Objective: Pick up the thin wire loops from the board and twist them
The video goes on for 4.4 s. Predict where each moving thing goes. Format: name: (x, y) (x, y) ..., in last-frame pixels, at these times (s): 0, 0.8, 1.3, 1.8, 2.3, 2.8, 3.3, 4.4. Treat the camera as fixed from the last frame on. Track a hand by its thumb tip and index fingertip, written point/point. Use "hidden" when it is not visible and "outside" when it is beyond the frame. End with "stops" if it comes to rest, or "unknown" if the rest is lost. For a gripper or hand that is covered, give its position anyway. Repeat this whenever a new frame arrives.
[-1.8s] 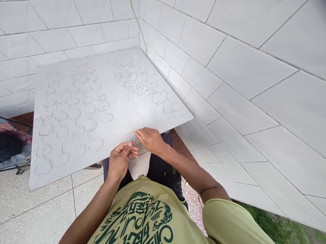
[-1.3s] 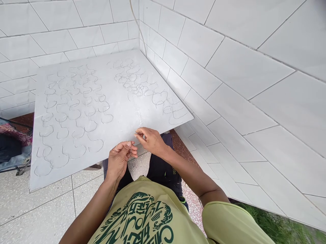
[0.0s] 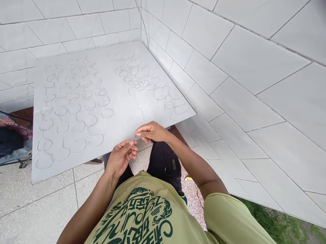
thin curved wire loop: (137, 140) (134, 139) (135, 135) (129, 124) (124, 118) (123, 115) (121, 118) (125, 120)
left hand: (134, 143)/(137, 143) (132, 141)/(133, 141) (120, 131)/(133, 133) (123, 123)/(129, 127) (121, 123)/(123, 121) (123, 121)/(124, 120) (118, 120)/(122, 119) (128, 121)/(128, 125)
right hand: (137, 135)/(134, 137) (138, 136)/(133, 138) (139, 129)/(135, 131) (131, 109)/(128, 114) (122, 107)/(123, 113) (124, 100)/(120, 111) (125, 110)/(123, 111) (125, 110)/(123, 115)

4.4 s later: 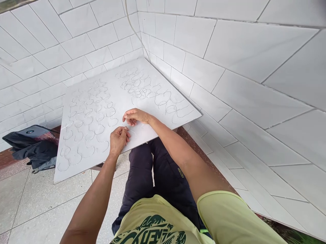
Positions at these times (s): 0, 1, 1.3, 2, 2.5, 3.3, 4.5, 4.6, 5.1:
thin curved wire loop: (126, 126) (126, 129) (126, 130) (124, 133) (119, 138) (116, 140) stops
left hand: (128, 127)/(129, 131) (124, 129)/(127, 134) (125, 131)/(127, 136) (118, 129)/(122, 133) (115, 157)/(112, 151) (134, 173)/(133, 165) (155, 113)/(158, 116) (156, 114)/(158, 117) (154, 118)/(154, 119)
right hand: (124, 118)/(124, 122) (124, 123)/(126, 125) (125, 124)/(126, 125) (126, 133)/(132, 137) (121, 134)/(128, 137) (117, 136)/(124, 137) (135, 78)/(135, 79) (130, 76)/(131, 77) (122, 79)/(123, 79)

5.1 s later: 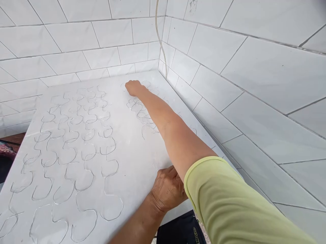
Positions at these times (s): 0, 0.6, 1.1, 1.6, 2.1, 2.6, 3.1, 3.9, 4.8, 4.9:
thin curved wire loop: (127, 89) (131, 84) (135, 90) (153, 96) (144, 126) (129, 136) (124, 136) (132, 139) (141, 144) (143, 142)
left hand: (183, 181)/(184, 186) (185, 176)/(189, 183) (188, 173)/(189, 177) (184, 167)/(184, 167) (145, 151)/(140, 142) (133, 146)/(137, 148) (133, 148)/(138, 146) (139, 149)/(143, 149) (132, 149)/(134, 145) (132, 149)/(135, 145)
right hand: (128, 92)/(130, 92) (141, 89)/(136, 89) (147, 97)/(139, 96) (156, 96)/(155, 95) (154, 126)/(153, 127) (148, 142)/(139, 144) (146, 141)/(141, 144) (147, 141)/(148, 145) (146, 137)/(147, 144) (151, 131)/(150, 139)

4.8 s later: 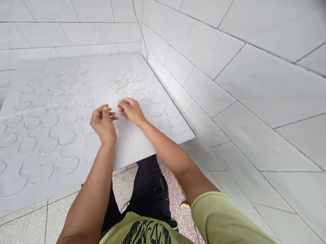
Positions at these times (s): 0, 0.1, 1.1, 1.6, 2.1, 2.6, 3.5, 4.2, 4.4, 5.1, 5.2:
thin curved wire loop: (114, 106) (115, 104) (123, 104) (123, 104) (116, 105) (115, 103) (113, 106) (113, 112) (111, 111) stops
left hand: (106, 108)/(108, 108) (106, 108)/(109, 107) (121, 113)/(125, 111) (123, 114)/(126, 112) (110, 109)/(109, 108) (116, 109)/(116, 106) (111, 109)/(112, 107) (111, 112)/(111, 107) (108, 110)/(109, 109) (106, 111)/(108, 111) (105, 112)/(108, 111)
right hand: (119, 101)/(119, 107) (122, 95)/(122, 103) (128, 98)/(121, 96) (129, 99)/(121, 97) (126, 101)/(121, 98) (125, 101)/(125, 100) (118, 105)/(112, 105) (118, 105)/(113, 107) (118, 107)/(112, 108) stops

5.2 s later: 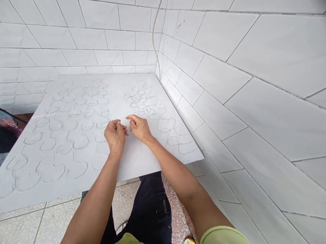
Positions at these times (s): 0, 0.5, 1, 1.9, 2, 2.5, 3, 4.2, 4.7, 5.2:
thin curved wire loop: (123, 121) (125, 122) (126, 121) (127, 121) (127, 121) (125, 123) (129, 120) (128, 122) (125, 122) (129, 125)
left hand: (120, 122)/(122, 122) (122, 123)/(125, 121) (124, 123)/(127, 121) (125, 124)/(128, 122) (125, 125)/(128, 122) (124, 123)/(125, 121) (127, 120)/(129, 119) (124, 120)/(127, 123) (118, 118)/(124, 122) (128, 125)/(128, 128)
right hand: (132, 121)/(125, 120) (132, 121)/(127, 120) (134, 119)/(128, 119) (132, 119)/(133, 124) (132, 119)/(133, 124) (129, 122)/(134, 126) (136, 113)/(133, 110) (136, 121)/(130, 125) stops

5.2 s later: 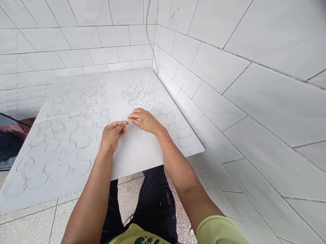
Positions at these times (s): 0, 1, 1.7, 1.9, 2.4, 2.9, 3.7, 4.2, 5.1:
left hand: (127, 123)/(127, 126) (125, 121)/(126, 123) (129, 122)/(130, 124) (129, 122)/(130, 124) (128, 122)/(127, 118) (129, 123)/(128, 118) (129, 123)/(131, 124) (127, 124)/(128, 122) (126, 123)/(127, 122)
right hand: (133, 119)/(128, 122) (131, 115)/(131, 118) (132, 115)/(133, 123) (131, 116)/(132, 123) (130, 115)/(132, 122) (132, 116)/(133, 122) (129, 116)/(127, 121) (129, 116)/(133, 122) (125, 123)/(130, 127)

